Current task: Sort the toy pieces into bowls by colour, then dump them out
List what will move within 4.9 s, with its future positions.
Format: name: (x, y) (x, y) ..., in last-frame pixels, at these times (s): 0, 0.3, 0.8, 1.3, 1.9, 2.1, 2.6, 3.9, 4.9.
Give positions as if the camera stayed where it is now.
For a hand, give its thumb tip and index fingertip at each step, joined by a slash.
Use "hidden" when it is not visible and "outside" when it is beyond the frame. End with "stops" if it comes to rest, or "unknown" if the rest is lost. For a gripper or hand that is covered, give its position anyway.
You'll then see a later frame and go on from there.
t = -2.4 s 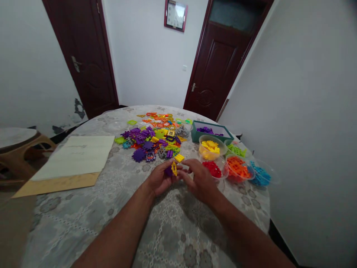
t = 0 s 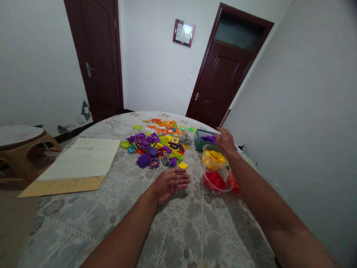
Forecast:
yellow ridged block: (183, 165) (183, 165) (181, 167) hidden hidden hidden hidden hidden (180, 180)
dark purple square plate: (143, 161) (143, 161) hidden hidden hidden hidden hidden (160, 174) (161, 172)
lime green toy piece: hidden hidden hidden hidden hidden hidden hidden (164, 163) (210, 156)
left hand: (183, 177)/(184, 172) (172, 169)/(172, 164) (156, 164)/(145, 154) (166, 173)/(163, 159) (176, 177)/(178, 164) (173, 177)/(176, 161) (178, 166)/(176, 161) (164, 158)/(155, 157) (167, 158)/(161, 155)
right hand: (217, 134)/(215, 129) (189, 157)/(186, 151) (182, 150)/(181, 153) (169, 160)/(169, 159) (178, 165)/(175, 166) (179, 164)/(175, 164) (182, 164)/(179, 159) (180, 164)/(178, 159) (217, 157)/(214, 154)

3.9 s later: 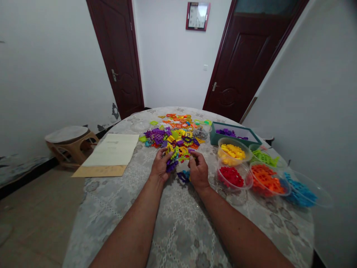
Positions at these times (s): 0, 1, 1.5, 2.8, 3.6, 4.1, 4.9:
dark purple square plate: (172, 166) (173, 165) (175, 169) (175, 168) (177, 171) (177, 171) (178, 166)
lime green toy piece: (175, 156) (223, 150) hidden hidden hidden hidden hidden
lime green toy piece: hidden (177, 152) (181, 154) (216, 150) hidden hidden hidden
light blue ring piece: hidden hidden hidden hidden hidden (190, 155) (291, 162)
yellow square frame piece: (170, 150) (169, 148) (173, 151) (173, 151) (177, 151) (177, 152) (174, 149)
left hand: (174, 152)/(167, 150) (177, 151)/(172, 149) (182, 154)/(176, 151) (181, 154)/(177, 150) (186, 155)/(181, 150) (186, 156)/(182, 150) (182, 154)/(178, 150)
right hand: (191, 157)/(189, 153) (230, 151)/(228, 148) (267, 145)/(265, 142) (217, 154)/(217, 142) (210, 160)/(207, 152) (191, 163)/(191, 149) (292, 171)/(292, 153)

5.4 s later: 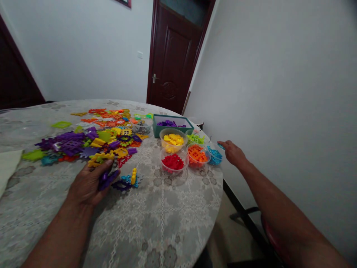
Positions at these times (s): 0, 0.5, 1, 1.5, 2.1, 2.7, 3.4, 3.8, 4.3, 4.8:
dark purple square plate: (110, 179) (110, 180) (110, 184) (120, 211) (136, 252) (136, 252) (142, 224) (165, 120) hidden hidden
grey gear piece: hidden hidden hidden (125, 167) (137, 137) hidden hidden hidden hidden hidden
yellow square frame piece: (101, 159) (101, 159) (105, 160) (107, 161) (95, 162) (90, 161) (103, 159) (112, 158) (123, 161) (150, 146)
lime green toy piece: hidden hidden hidden hidden hidden hidden hidden hidden (112, 168) (115, 160)
left hand: (115, 162)/(109, 158) (114, 162)/(107, 159) (116, 162)/(112, 156) (118, 163)/(114, 157) (108, 162)/(100, 162) (104, 161)/(97, 162) (112, 161)/(108, 159) (118, 162)/(113, 161) (129, 166)/(126, 163) (124, 163)/(123, 163)
right hand: (228, 150)/(219, 143) (201, 159)/(194, 155) (125, 176)/(124, 153) (116, 176)/(118, 159) (133, 143)/(134, 134) (136, 210)/(125, 203) (150, 212)/(142, 212) (169, 122)/(169, 115) (130, 166)/(129, 160) (153, 148)/(155, 146)

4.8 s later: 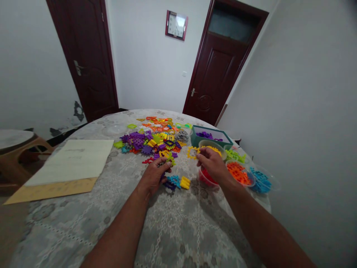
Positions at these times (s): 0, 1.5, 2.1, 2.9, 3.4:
lime green toy piece: (167, 158) (243, 148) hidden hidden hidden
small purple ridged piece: hidden (164, 168) (173, 167) (180, 167) (206, 135)
left hand: (174, 162)/(171, 162) (162, 168)/(165, 154) (175, 172)/(173, 156) (179, 169)/(177, 162) (163, 162)/(168, 154)
right hand: (197, 154)/(197, 153) (245, 148)/(244, 147) (183, 180)/(178, 165) (185, 168)/(180, 165) (208, 136)/(207, 132)

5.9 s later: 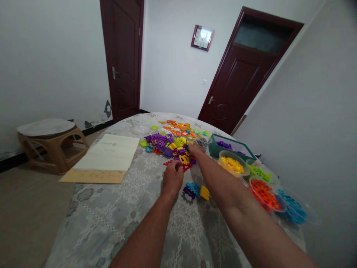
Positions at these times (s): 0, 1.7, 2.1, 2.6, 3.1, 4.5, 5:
left hand: (181, 168)/(182, 163) (186, 174)/(184, 168) (185, 174)/(183, 169) (176, 171)/(177, 167) (190, 172)/(190, 167) (193, 200)/(195, 179) (195, 196)/(197, 178)

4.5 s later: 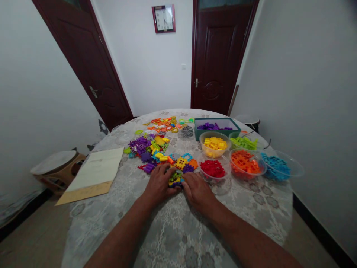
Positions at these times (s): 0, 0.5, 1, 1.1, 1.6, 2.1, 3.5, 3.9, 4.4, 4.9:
bunch of mixed-colour toy pieces: (176, 179) (175, 178) (173, 178) (171, 177) (162, 168) (159, 166) (172, 170) stops
lime green ring piece: hidden hidden hidden hidden hidden hidden (182, 162) (182, 161) (196, 148) (234, 140)
left hand: (178, 189)/(177, 170) (179, 185)/(178, 169) (180, 182)/(182, 171) (178, 179)/(181, 171) (169, 166)/(165, 162) (156, 157)/(152, 157) (168, 163)/(168, 159) (170, 164)/(170, 159) (169, 163)/(167, 160) (171, 165)/(170, 161)
right hand: (183, 183)/(180, 179) (184, 184)/(178, 176) (184, 182)/(178, 173) (184, 181)/(179, 174) (184, 177)/(181, 173) (183, 181)/(179, 176) (183, 167)/(181, 159) (183, 166)/(183, 159) (203, 149)/(201, 146) (240, 141)/(235, 134)

